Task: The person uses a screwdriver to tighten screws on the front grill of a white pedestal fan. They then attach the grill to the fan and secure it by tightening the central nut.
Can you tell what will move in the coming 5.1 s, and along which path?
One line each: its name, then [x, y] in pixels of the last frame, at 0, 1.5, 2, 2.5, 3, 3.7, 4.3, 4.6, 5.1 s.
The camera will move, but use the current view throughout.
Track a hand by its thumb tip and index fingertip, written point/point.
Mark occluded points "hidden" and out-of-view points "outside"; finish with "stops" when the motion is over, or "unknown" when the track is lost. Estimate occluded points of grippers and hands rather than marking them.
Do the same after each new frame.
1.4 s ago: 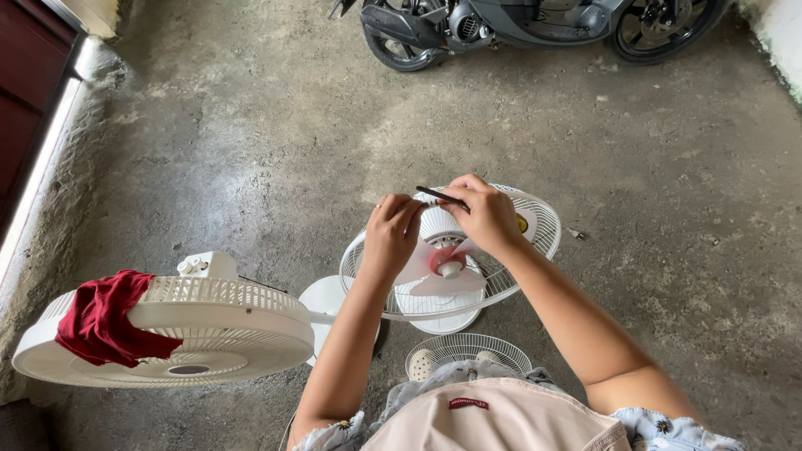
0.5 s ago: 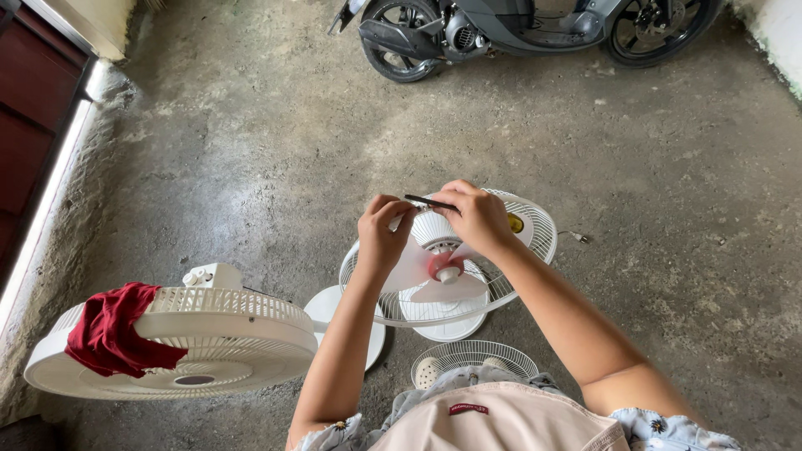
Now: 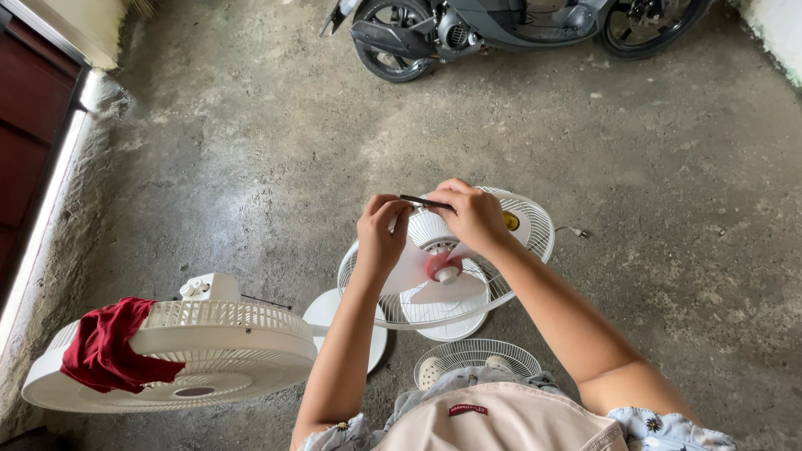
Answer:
left hand: [408, 208]/[407, 203] [408, 215]/[406, 209] [412, 212]/[410, 205] [411, 227]/[415, 203] [418, 231]/[418, 205] [415, 209]/[414, 205] [414, 212]/[412, 204] stops

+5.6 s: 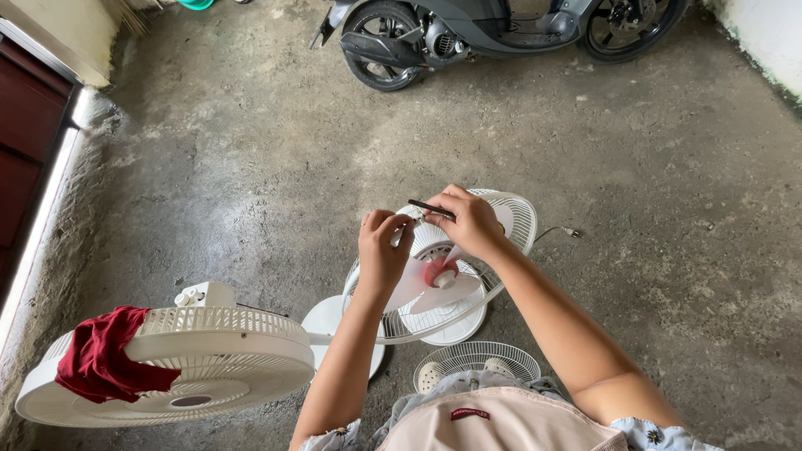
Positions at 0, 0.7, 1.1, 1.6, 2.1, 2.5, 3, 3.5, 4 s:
yellow-handled screwdriver: [456, 215] [457, 215] [452, 211] [454, 208] [453, 212] [446, 212] [449, 207] [452, 205] [449, 196]
white fan grill rim ring: [432, 274] [434, 274] [431, 274] [434, 275] [430, 273] [427, 269] [426, 268] [425, 268] [415, 269]
left hand: [410, 224]/[408, 221] [405, 223]/[404, 219] [409, 219]/[405, 217] [403, 223]/[402, 213] [397, 226]/[397, 220] [400, 222]/[398, 216] [400, 224]/[397, 218] [399, 221]/[395, 218] [390, 218]/[388, 214]
right hand: [425, 220]/[426, 207] [422, 219]/[425, 208] [421, 218]/[426, 209] [421, 215]/[426, 206] [426, 218]/[421, 205] [427, 214]/[419, 205] [423, 216]/[419, 205] [426, 213]/[421, 203] [439, 203]/[437, 187]

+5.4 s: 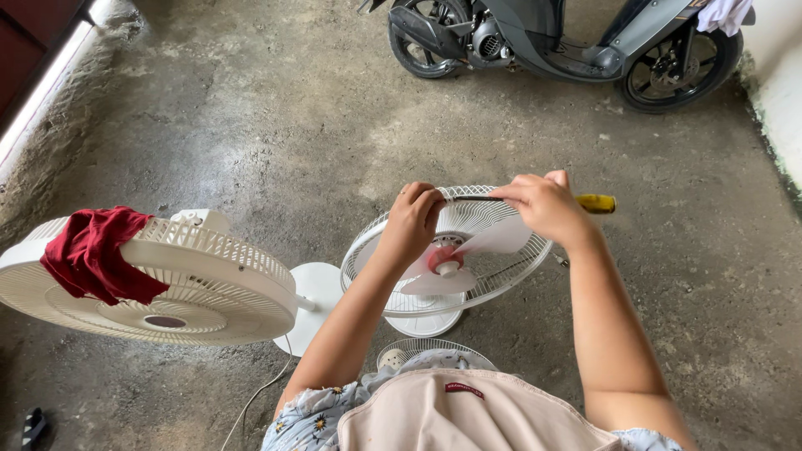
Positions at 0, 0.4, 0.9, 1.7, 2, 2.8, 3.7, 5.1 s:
yellow-handled screwdriver: [541, 200] [541, 207] [544, 184] [544, 203] [544, 188] [546, 183] [529, 203] [538, 194]
right hand: [506, 203]/[492, 198] [494, 207]/[484, 199] [494, 197]/[485, 195] [494, 199]/[486, 197] [504, 197]/[480, 188] [499, 194]/[485, 195] [502, 179]/[493, 181] [526, 195]/[499, 194]

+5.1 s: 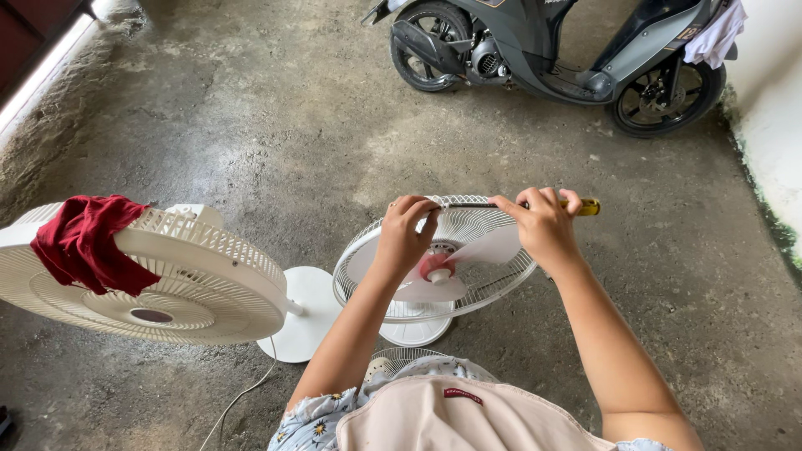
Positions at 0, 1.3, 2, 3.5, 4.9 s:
right hand: [520, 206]/[494, 204] [510, 215]/[500, 223] [507, 220]/[495, 213] [504, 216]/[493, 220] [493, 202]/[485, 212]

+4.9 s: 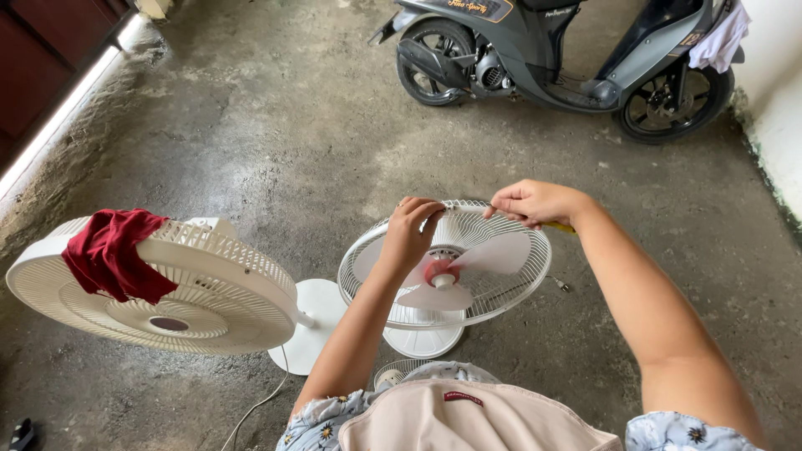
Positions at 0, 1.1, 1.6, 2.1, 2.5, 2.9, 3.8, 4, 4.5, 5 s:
yellow-handled screwdriver: [524, 217] [497, 210] [486, 230] [495, 252] [490, 232] [491, 228] [490, 223] [495, 214] [538, 216] [530, 220]
right hand: [495, 205]/[487, 215] [469, 219]/[466, 208] [463, 235]/[451, 220] [470, 248]/[449, 220] [474, 242]/[463, 208] [463, 226]/[459, 210] [462, 222]/[462, 208] [479, 213]/[485, 201] [509, 216]/[492, 212] [501, 218]/[487, 215]

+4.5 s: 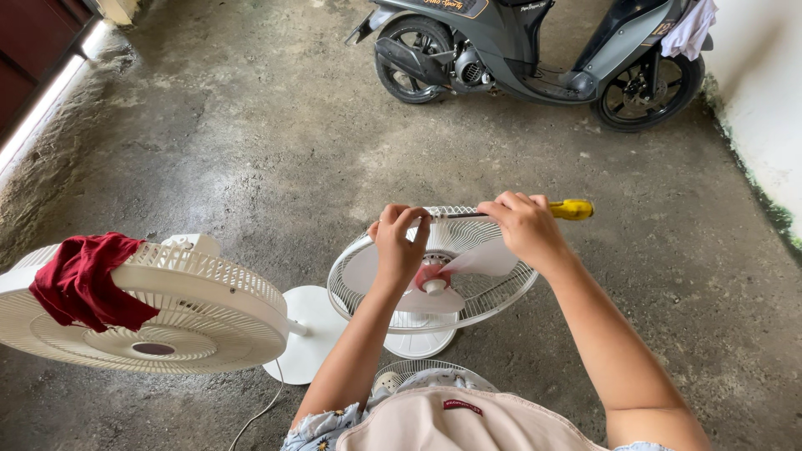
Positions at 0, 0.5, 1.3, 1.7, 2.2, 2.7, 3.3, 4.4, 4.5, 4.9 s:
yellow-handled screwdriver: [526, 212] [519, 216] [505, 225] [504, 206] [477, 219] [486, 219] [485, 316] [558, 417] [558, 432] [559, 417]
round white front fan grill: [429, 372] [429, 372] [429, 372] [429, 372] [429, 372] [429, 372] [429, 372] [455, 378] [452, 386] [458, 385]
left hand: [428, 221]/[425, 215] [428, 221]/[427, 215] [427, 220]/[428, 216] [427, 221]/[426, 213] [430, 218]/[427, 212] [419, 228]/[418, 214] [480, 355]/[475, 329] [444, 408]/[444, 412] [445, 412]/[444, 412] [452, 414]/[450, 414]
right hand: [497, 214]/[479, 211] [489, 216]/[474, 215] [478, 218]/[473, 222] [479, 218]/[479, 206] [450, 225]/[449, 206] [459, 215]/[460, 209] [506, 284]/[479, 293] [559, 407]/[550, 416] [560, 419]/[551, 427] [560, 406]/[550, 415]

